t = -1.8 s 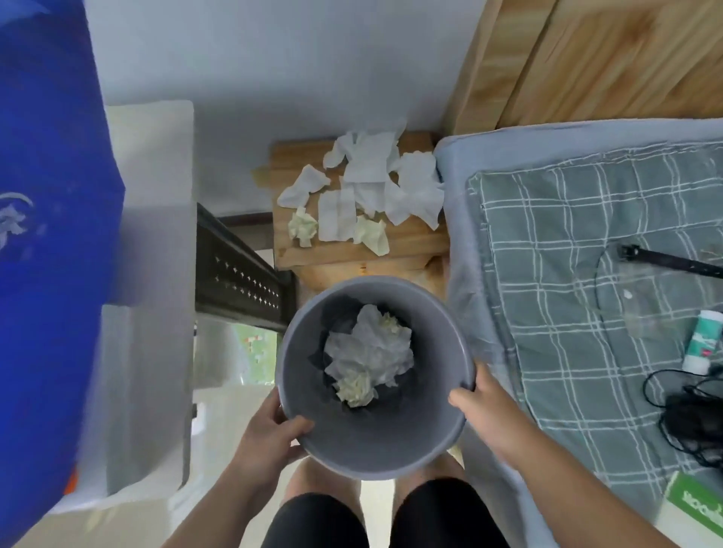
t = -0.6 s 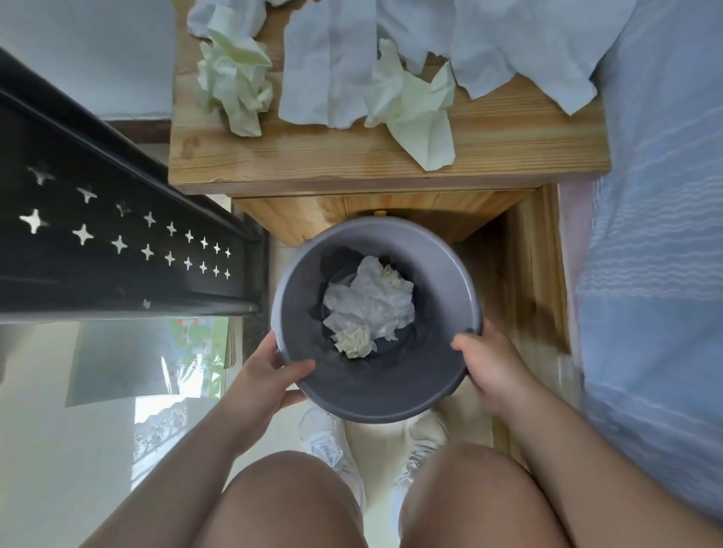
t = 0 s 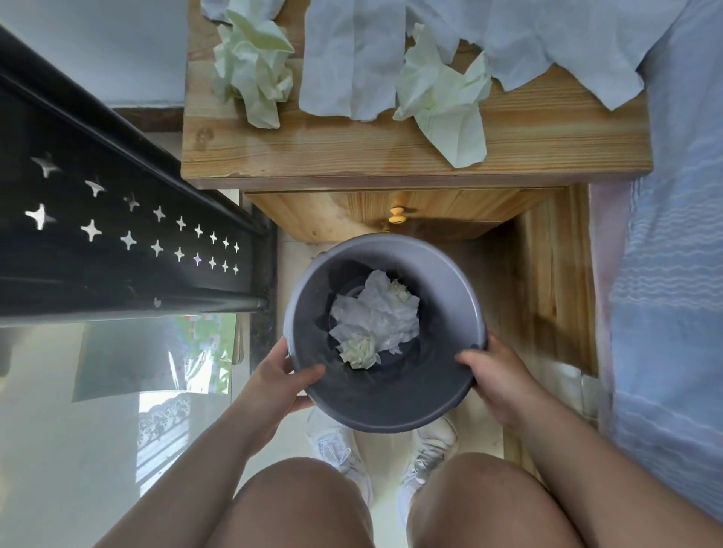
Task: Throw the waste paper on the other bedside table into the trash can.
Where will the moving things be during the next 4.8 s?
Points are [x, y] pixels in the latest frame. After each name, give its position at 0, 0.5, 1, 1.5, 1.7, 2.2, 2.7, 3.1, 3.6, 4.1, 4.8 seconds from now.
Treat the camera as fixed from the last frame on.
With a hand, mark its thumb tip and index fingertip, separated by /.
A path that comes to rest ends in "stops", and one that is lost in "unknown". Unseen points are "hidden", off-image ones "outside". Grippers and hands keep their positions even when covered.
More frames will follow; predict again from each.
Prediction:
balled-up pale yellow tissue: [253, 62] [253, 62] [253, 62] [253, 62] [278, 69] [343, 263] [348, 351] [352, 319] stops
crumpled pale yellow tissue: [444, 99] [444, 99] [444, 99] [444, 99] [428, 138] [473, 247] [421, 332] [404, 333] stops
folded white tissue: [352, 59] [352, 59] [352, 59] [352, 59] [352, 59] [352, 59] [352, 59] [352, 59] [352, 59] [352, 59] [369, 129]
creased white tissue: [559, 45] [559, 45] [559, 45] [559, 45] [559, 45] [559, 45] [559, 45] [559, 45] [559, 45] [559, 45] [588, 91]
left hand: [323, 370]/[320, 343] [287, 343]/[286, 325] [160, 109]/[229, 111] [307, 45]/outside [287, 77]/[259, 14] [360, 273]/[325, 235] [357, 361]/[342, 323] [359, 348]/[350, 318] [372, 149]/[367, 127] [391, 95]/[373, 37] [360, 122]/[386, 120]
right hand: [457, 363]/[448, 339] [497, 361]/[507, 353] [671, 94]/[658, 70] [437, 125]/[442, 35] [448, 140]/[450, 113] [486, 250]/[504, 266] [440, 331]/[446, 343] [470, 315]/[469, 329] [567, 95]/[549, 118] [590, 38]/outside [643, 37]/[619, 1]

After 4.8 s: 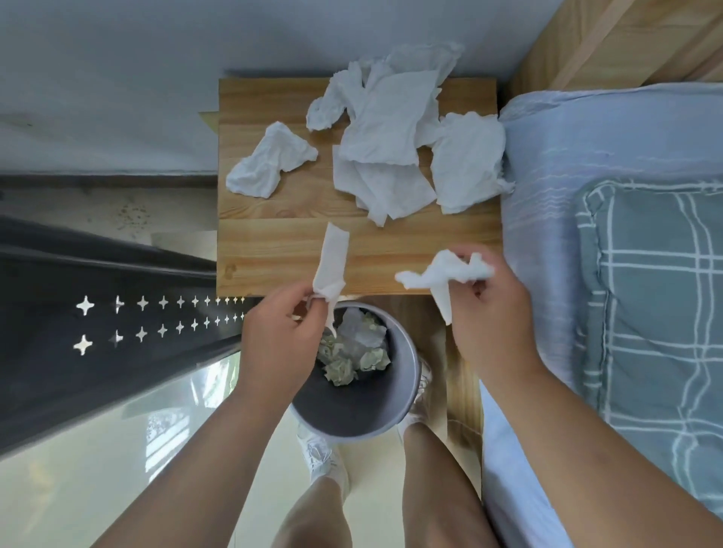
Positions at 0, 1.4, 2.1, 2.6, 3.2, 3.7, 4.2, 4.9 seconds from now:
folded white tissue: [331, 271] [320, 366] [320, 366] [320, 366] hidden hidden hidden hidden
creased white tissue: [444, 275] [357, 341] [357, 341] [357, 341] hidden hidden hidden hidden
wadded white tissue: [270, 159] [270, 159] [270, 159] [303, 166] [327, 353] [328, 381] hidden hidden
wrinkled white tissue sheet: [389, 119] [389, 119] [389, 119] [400, 130] [372, 351] [365, 364] [370, 358] [370, 358]
left hand: [321, 296]/[333, 300] [324, 313]/[323, 292] [288, 172]/[257, 113] [287, 173]/[291, 156] [312, 359]/[319, 353] [326, 387]/[318, 369] [355, 282]/[361, 291] [352, 186]/[358, 155]
right hand: [454, 273]/[441, 257] [400, 274]/[396, 273] [382, 151]/[382, 106] [418, 131]/[411, 149] [389, 347]/[395, 366] [379, 373]/[378, 362] [409, 276]/[400, 275] [474, 174]/[478, 149]

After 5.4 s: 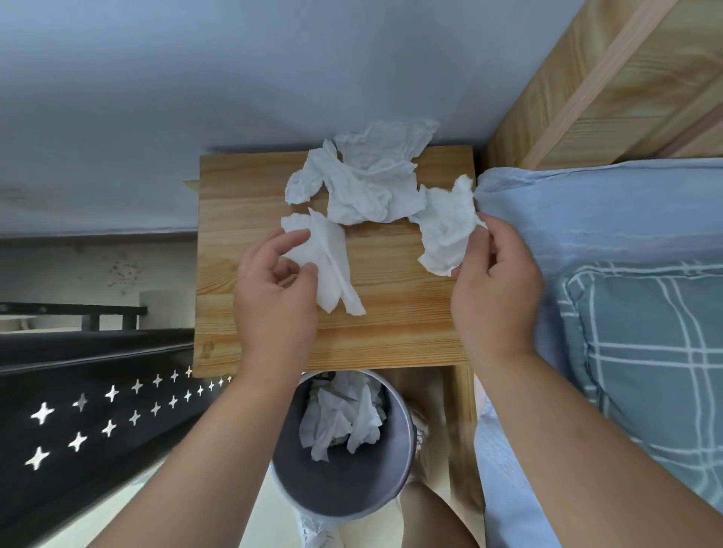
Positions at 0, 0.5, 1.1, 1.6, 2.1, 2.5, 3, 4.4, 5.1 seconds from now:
smooth white tissue sheet: [324, 260] [267, 344] [319, 433] [330, 430] [325, 419] [325, 419] [325, 419] hidden hidden
ragged white tissue: [448, 229] [427, 348] [371, 425] [358, 417] [364, 414] [364, 414] [364, 414] hidden hidden
flat rectangular white tissue: hidden [337, 277] [337, 277] [337, 277] [337, 277] [337, 277] [353, 290] [315, 451] hidden
crumpled white tissue: hidden [452, 224] [452, 224] [452, 224] [452, 224] [452, 224] [440, 225] [358, 419] [354, 409]
left hand: [310, 264]/[309, 234] [241, 364]/[233, 350] [297, 447]/[307, 438] [322, 435]/[327, 421] [331, 351]/[340, 345] [359, 296]/[344, 254] [346, 287]/[351, 269] [310, 449]/[314, 432] [324, 403]/[329, 403]
right hand: [482, 230]/[468, 216] [450, 348]/[429, 352] [380, 420]/[376, 430] [383, 426]/[375, 411] [393, 331]/[384, 322] [428, 255]/[443, 216] [455, 256]/[452, 229] [372, 444]/[373, 455] [364, 388]/[357, 395]

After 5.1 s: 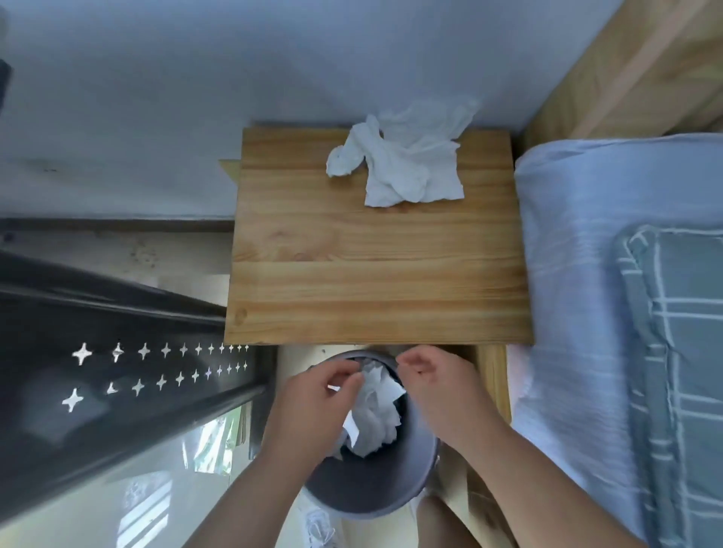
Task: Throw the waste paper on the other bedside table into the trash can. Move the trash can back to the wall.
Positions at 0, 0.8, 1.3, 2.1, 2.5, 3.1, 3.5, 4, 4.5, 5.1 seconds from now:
gray plastic trash can: [367, 438] [367, 438] [367, 438] [367, 438] [367, 438] [367, 438] [367, 438] [367, 438] [361, 427] [360, 492]
twisted white tissue: [393, 166] [393, 166] [393, 166] [385, 183] [360, 223] [351, 339] [345, 407] [351, 411] hidden hidden
thin wrinkled white tissue: [427, 122] [427, 122] [427, 122] [416, 132] [407, 170] [434, 297] [390, 392] [384, 404] hidden hidden
left hand: [359, 374]/[367, 372] [339, 379]/[365, 366] [363, 266]/[374, 258] [366, 181]/[362, 177] [330, 228]/[335, 227] [328, 352]/[322, 350] [324, 421]/[322, 415] [331, 435]/[322, 412] [306, 417]/[289, 388] [274, 505]/[267, 454]
right hand: [399, 362]/[394, 367] [419, 251]/[409, 258] [432, 210]/[423, 211] [434, 145]/[430, 120] [431, 187]/[427, 191] [442, 332]/[441, 350] [402, 416]/[419, 436] [390, 418]/[394, 413] [415, 420]/[436, 405] [459, 489]/[449, 481]

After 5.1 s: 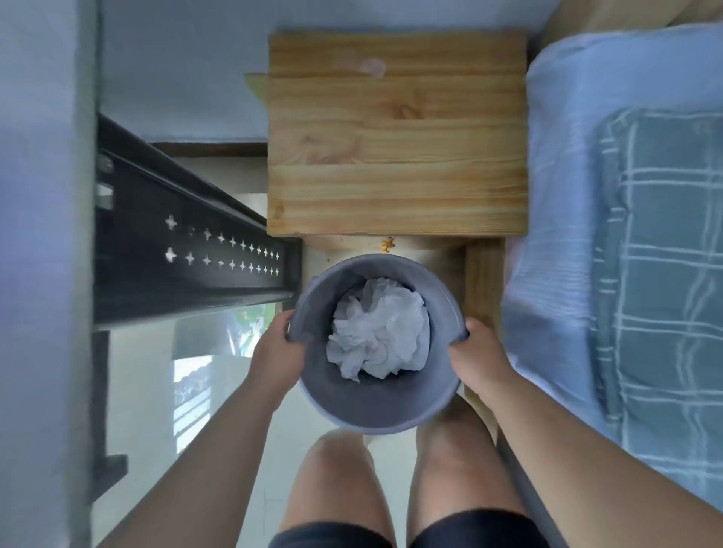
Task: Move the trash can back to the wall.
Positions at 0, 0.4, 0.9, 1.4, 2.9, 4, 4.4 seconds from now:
gray plastic trash can: [378, 343] [394, 388] outside hidden hidden hidden hidden
left hand: [317, 340]/[307, 314] [228, 432]/[243, 346] unknown
right hand: [454, 345]/[447, 340] [555, 394]/[548, 391] unknown

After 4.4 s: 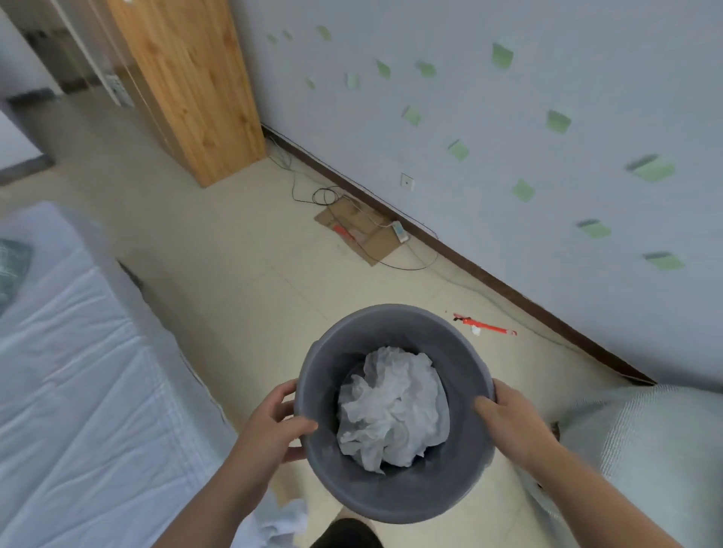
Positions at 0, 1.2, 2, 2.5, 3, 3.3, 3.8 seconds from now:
gray plastic trash can: [395, 414] [173, 103] [67, 42] [1, 22] outside outside outside
left hand: [315, 424]/[312, 382] [156, 163]/[143, 156] [52, 82]/[47, 81] outside outside outside outside
right hand: [476, 406]/[468, 410] [227, 119]/[228, 124] [126, 70]/[123, 74] [58, 46]/[52, 49] outside outside outside

